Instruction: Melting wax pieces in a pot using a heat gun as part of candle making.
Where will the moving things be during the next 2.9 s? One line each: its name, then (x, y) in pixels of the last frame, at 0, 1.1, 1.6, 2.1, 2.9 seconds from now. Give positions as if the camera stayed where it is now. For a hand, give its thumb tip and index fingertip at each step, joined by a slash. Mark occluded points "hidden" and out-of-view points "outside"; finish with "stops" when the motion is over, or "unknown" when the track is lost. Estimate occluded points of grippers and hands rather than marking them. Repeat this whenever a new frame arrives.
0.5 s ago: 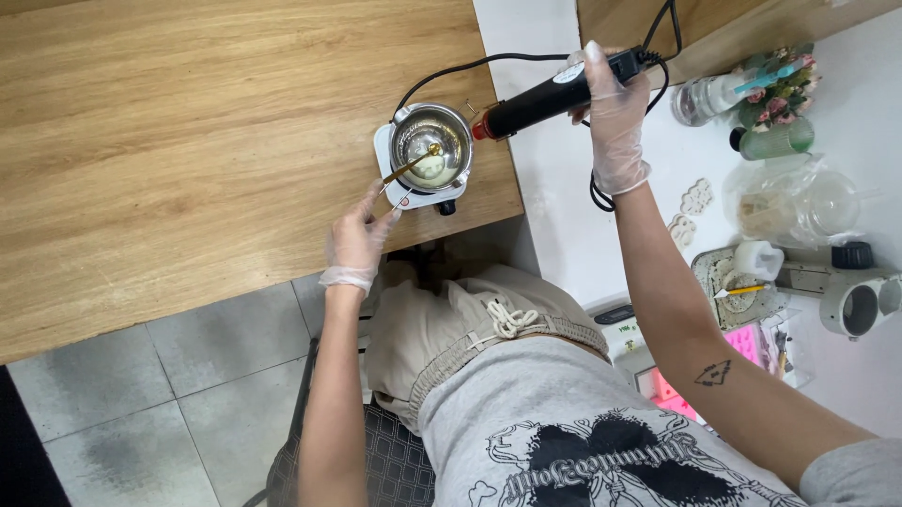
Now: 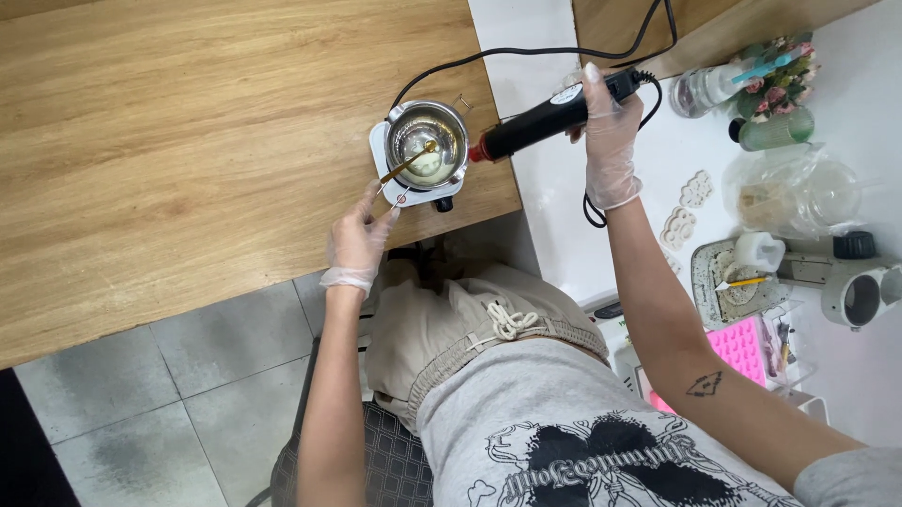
black heat gun with red nozzle: (551, 118) (480, 80) (500, 118) (520, 116) (604, 131)
left hand: (394, 216)/(380, 183) (397, 218)/(375, 188) (402, 224)/(379, 195) (407, 212)/(362, 175) (586, 167)/(573, 120)
right hand: (590, 70)/(584, 87) (477, 66)/(485, 49) (507, 99)/(514, 85) (545, 69)/(542, 80) (630, 120)/(618, 124)

